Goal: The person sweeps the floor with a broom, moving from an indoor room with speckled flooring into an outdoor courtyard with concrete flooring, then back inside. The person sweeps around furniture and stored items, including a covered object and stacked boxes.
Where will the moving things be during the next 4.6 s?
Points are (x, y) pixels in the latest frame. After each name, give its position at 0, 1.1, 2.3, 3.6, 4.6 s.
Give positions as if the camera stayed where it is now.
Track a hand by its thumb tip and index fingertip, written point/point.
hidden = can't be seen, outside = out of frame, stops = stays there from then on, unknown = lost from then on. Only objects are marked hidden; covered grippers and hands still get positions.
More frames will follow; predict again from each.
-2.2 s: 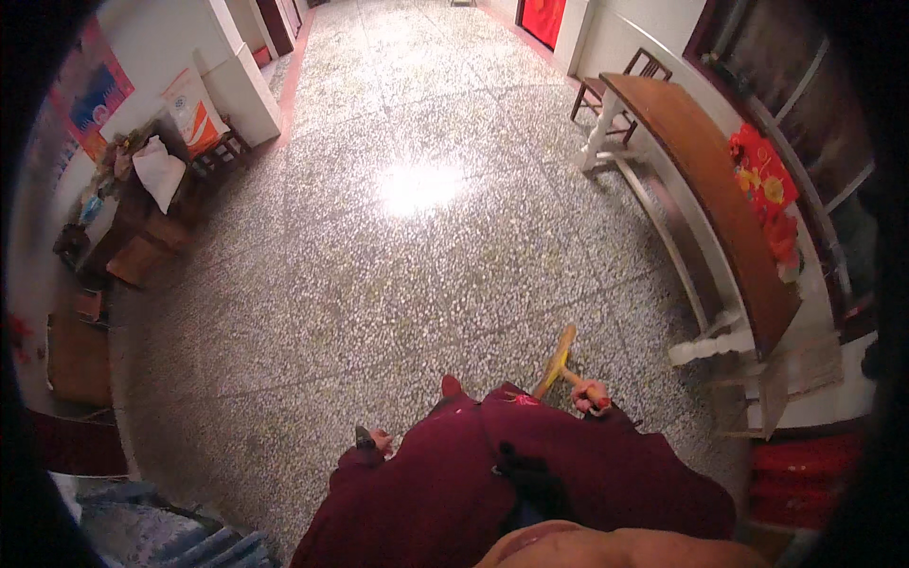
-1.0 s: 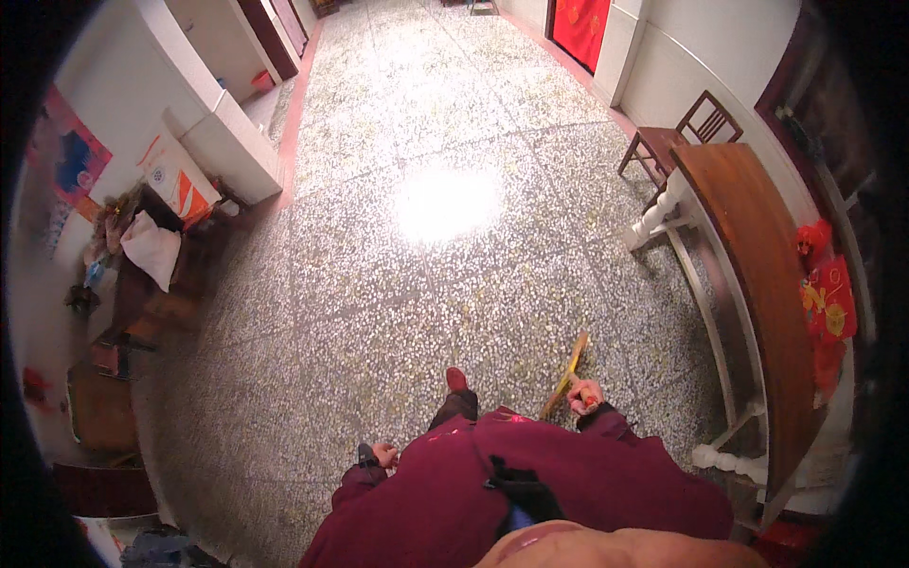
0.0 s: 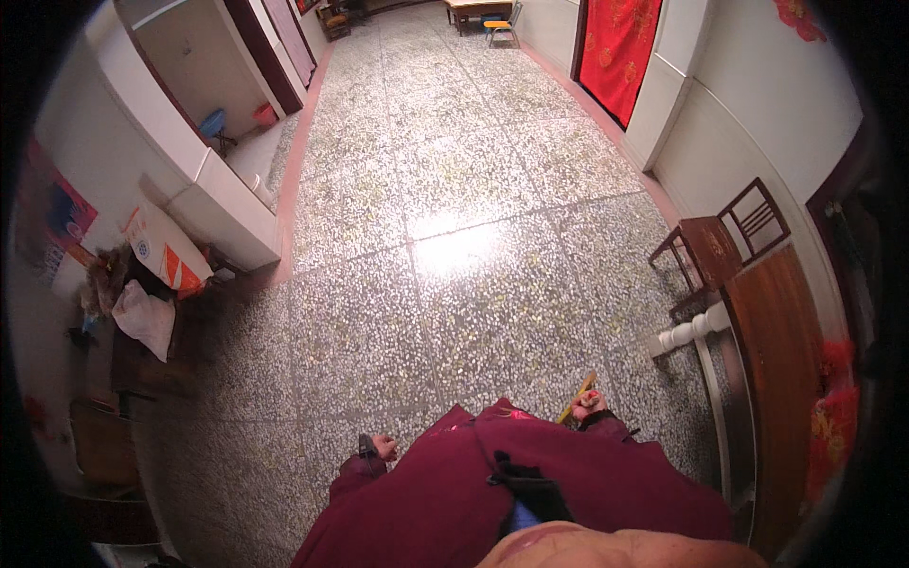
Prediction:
yellow broom with wooden handle: (581, 396) (544, 241) (502, 121) (481, 73) (461, 42)
left hand: (397, 442)/(396, 448) (392, 286)/(395, 293) (394, 155)/(396, 161) (395, 91)/(394, 95) (396, 65)/(393, 67)
right hand: (592, 389)/(590, 397) (550, 249)/(554, 254) (512, 122)/(511, 122) (490, 71)/(490, 71) (463, 42)/(462, 42)

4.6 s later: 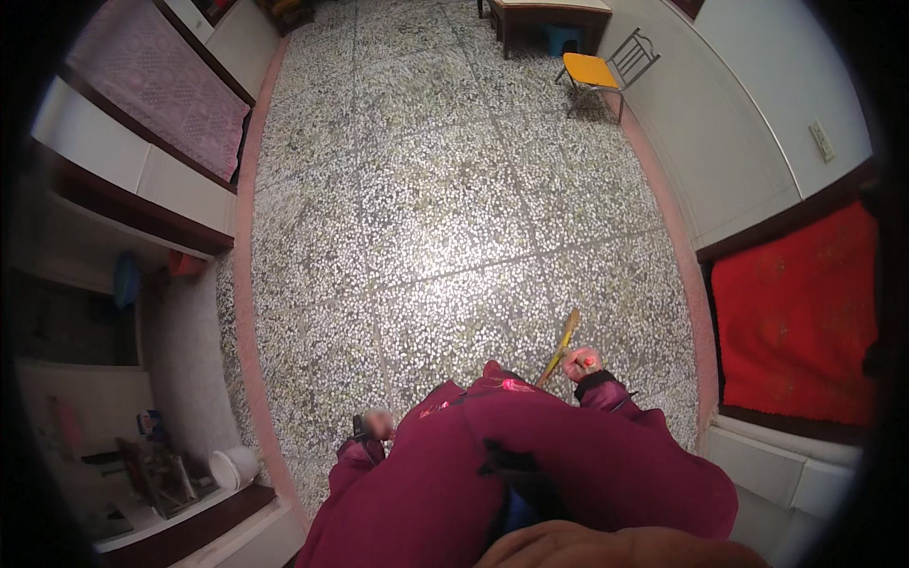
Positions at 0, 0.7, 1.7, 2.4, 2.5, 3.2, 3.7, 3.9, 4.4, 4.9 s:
yellow broom with wooden handle: (565, 349) (535, 217) (491, 81) (474, 37) (473, 36) (461, 1) outside outside outside outside
left hand: (392, 416)/(388, 422) (364, 260)/(365, 270) (360, 140)/(356, 151) (368, 62)/(367, 69) (369, 58)/(367, 65) (377, 29)/(373, 37) (384, 1)/(382, 7) outside/(384, 4) outside outside
right hand: (572, 359)/(569, 362) (562, 219)/(564, 228) (501, 85)/(501, 83) (486, 39)/(488, 38) (484, 38)/(486, 37) (467, 4)/(467, 3) outside outside outside outside

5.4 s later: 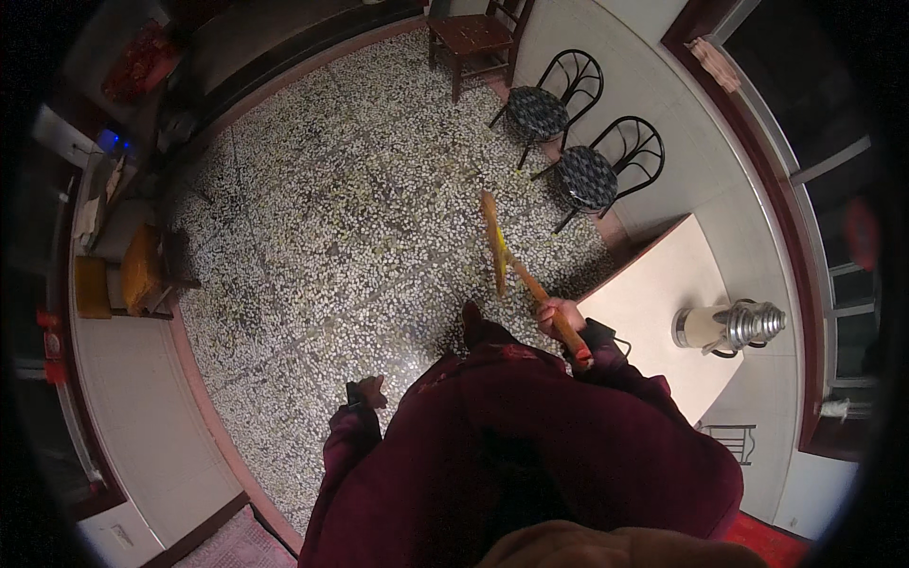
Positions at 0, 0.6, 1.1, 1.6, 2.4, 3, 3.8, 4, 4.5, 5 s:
yellow broom with wooden handle: (520, 270) (510, 169) (441, 99) (469, 77) (410, 27) (386, 1) outside (341, 11) (275, 31) (268, 37)
left hand: (386, 400)/(380, 388) (360, 318)/(354, 320) (339, 233)/(334, 237) (324, 182)/(319, 180) (327, 101)/(322, 108) (317, 61)/(315, 74) (326, 55)/(326, 62) (325, 59)/(326, 67) (304, 81)/(308, 86) (317, 76)/(308, 88)
right hand: (544, 302)/(551, 305) (512, 184)/(511, 187) (474, 110)/(477, 110) (468, 84)/(471, 86) (423, 33)/(425, 34) (408, 3)/(409, 2) (393, 5)/(397, 3) (358, 13)/(361, 13) (303, 14)/(305, 13) (279, 35)/(283, 31)

